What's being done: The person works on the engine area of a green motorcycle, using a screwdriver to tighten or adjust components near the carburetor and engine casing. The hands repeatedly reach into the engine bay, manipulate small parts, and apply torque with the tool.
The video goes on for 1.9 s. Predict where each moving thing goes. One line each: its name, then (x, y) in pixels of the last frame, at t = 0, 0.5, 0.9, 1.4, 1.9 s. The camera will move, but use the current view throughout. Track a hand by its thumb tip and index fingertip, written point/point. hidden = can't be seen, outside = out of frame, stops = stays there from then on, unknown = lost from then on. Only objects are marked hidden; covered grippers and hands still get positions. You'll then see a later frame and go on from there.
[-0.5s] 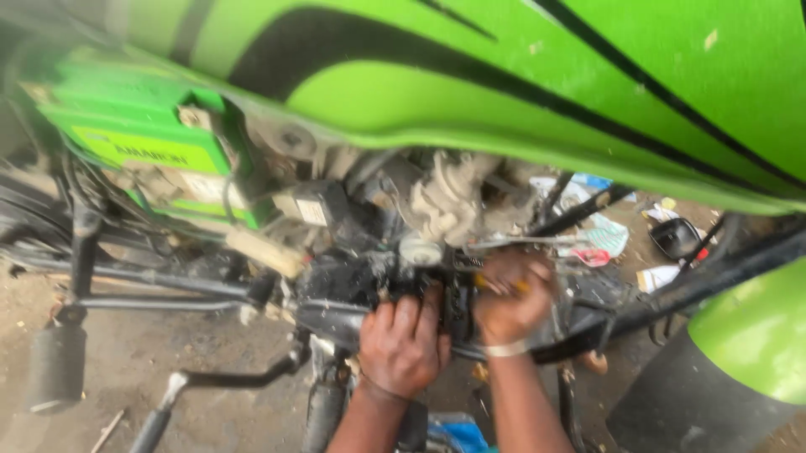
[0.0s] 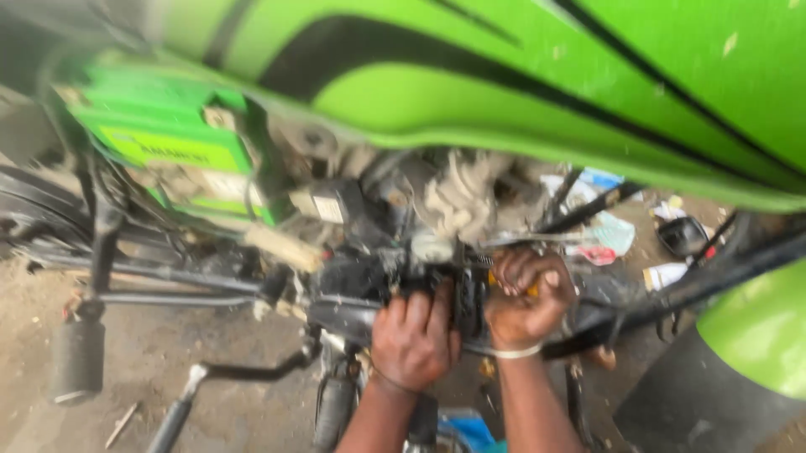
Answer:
orange-handled metal scraper blade: (510, 284) (565, 325) (616, 366) (527, 436) hidden
left hand: (451, 322)/(443, 273) (457, 323)/(448, 272) (555, 394)/(549, 363) (496, 355)/(494, 353) (505, 372)/(494, 352)
right hand: (554, 270)/(528, 282) (672, 306)/(607, 321) (757, 338)/(711, 364) (622, 448)/(547, 425) (495, 318)/(489, 301)

